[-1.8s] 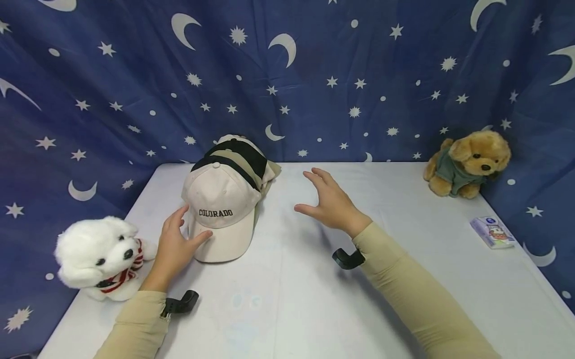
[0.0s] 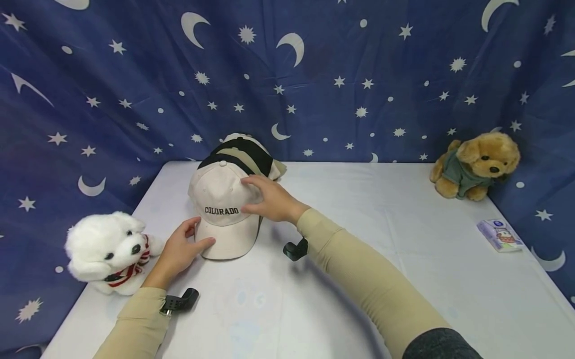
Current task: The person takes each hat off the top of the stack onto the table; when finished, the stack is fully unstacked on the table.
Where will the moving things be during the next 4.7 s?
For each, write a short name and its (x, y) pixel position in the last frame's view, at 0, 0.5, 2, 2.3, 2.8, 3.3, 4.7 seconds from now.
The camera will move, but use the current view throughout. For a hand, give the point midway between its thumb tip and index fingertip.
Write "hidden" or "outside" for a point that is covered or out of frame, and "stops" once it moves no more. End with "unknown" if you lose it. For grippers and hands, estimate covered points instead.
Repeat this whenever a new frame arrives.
cream COLORADO baseball cap: (226, 206) (225, 207) (227, 215) (240, 210) (269, 205) (295, 205) (370, 197)
left hand: (205, 227) (206, 228) (205, 233) (215, 230) (239, 227) (263, 229) (337, 213)
right hand: (241, 194) (241, 194) (245, 192) (262, 183) (295, 177) (324, 177) (392, 166)

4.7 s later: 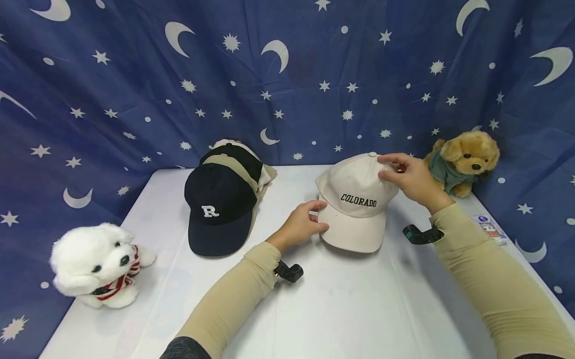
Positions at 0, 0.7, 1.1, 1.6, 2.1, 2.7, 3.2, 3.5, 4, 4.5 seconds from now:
cream COLORADO baseball cap: (358, 197) (376, 184) (379, 179) (382, 178) (385, 175) (389, 171) stops
left hand: (327, 215) (350, 203) (356, 198) (361, 198) (367, 198) (369, 194) (374, 193) (378, 196) (362, 189) (331, 188)
right hand: (378, 167) (390, 152) (392, 150) (396, 150) (398, 147) (401, 142) (404, 139) (405, 140) (396, 147) (373, 155)

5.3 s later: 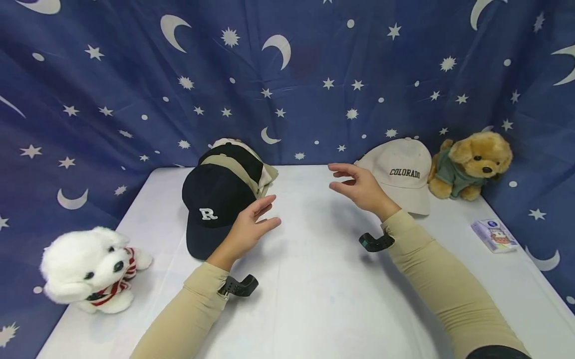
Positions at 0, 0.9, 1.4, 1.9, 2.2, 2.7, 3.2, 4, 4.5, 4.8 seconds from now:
left hand: (277, 208) (207, 216) (182, 217) (185, 221) (188, 221) (192, 221) (193, 223) (194, 228) (191, 225) (195, 222)
right hand: (329, 176) (279, 189) (256, 196) (242, 198) (239, 199) (238, 202) (237, 204) (234, 202) (238, 197) (247, 191)

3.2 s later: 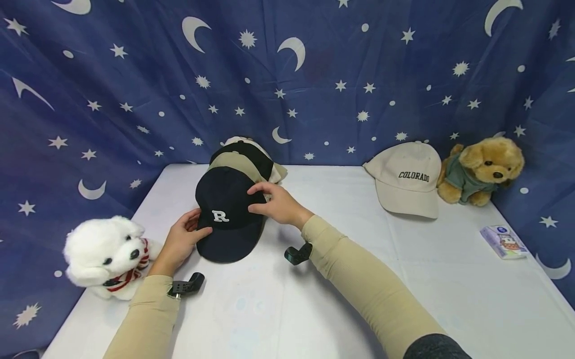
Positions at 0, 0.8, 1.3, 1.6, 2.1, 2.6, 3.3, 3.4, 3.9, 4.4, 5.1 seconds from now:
navy baseball cap with white R: (230, 212) (230, 215) (229, 212) (235, 209) (255, 199) (277, 190) (308, 183) (311, 184) (323, 192) (328, 193) (336, 188)
left hand: (205, 218) (205, 223) (203, 220) (208, 217) (227, 214) (247, 210) (275, 211) (279, 211) (290, 214) (297, 214) (309, 209)
right hand: (248, 201) (246, 199) (250, 194) (259, 188) (279, 175) (301, 162) (332, 155) (336, 154) (347, 161) (349, 161) (352, 157)

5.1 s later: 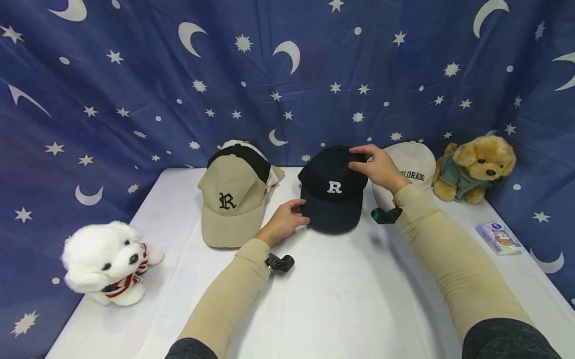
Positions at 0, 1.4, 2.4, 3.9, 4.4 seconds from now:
navy baseball cap with white R: (333, 188) (335, 178) (337, 175) (343, 174) (342, 173)
left hand: (307, 210) (315, 200) (316, 200) (325, 194) (324, 192)
right hand: (348, 158) (353, 149) (360, 153) (370, 163) (373, 167)

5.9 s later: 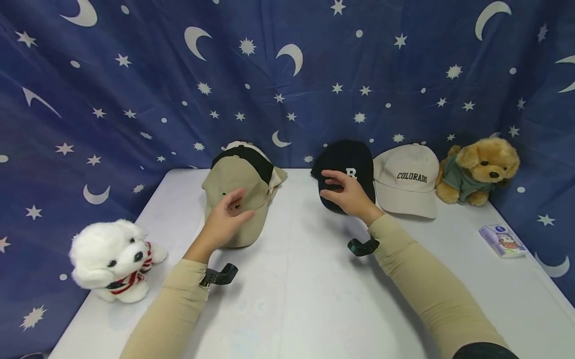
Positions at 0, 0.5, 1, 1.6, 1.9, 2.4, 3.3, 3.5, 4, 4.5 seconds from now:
khaki baseball cap with black gothic R: (236, 195) (236, 195) (236, 195) (236, 199) (236, 199) (235, 200) (237, 206) (238, 207) (247, 207) (264, 208)
left hand: (247, 200) (213, 198) (210, 209) (210, 213) (211, 214) (210, 214) (213, 217) (214, 217) (221, 217) (235, 219)
right hand: (321, 182) (293, 181) (275, 183) (257, 182) (253, 181) (249, 183) (247, 186) (248, 185) (260, 180) (282, 178)

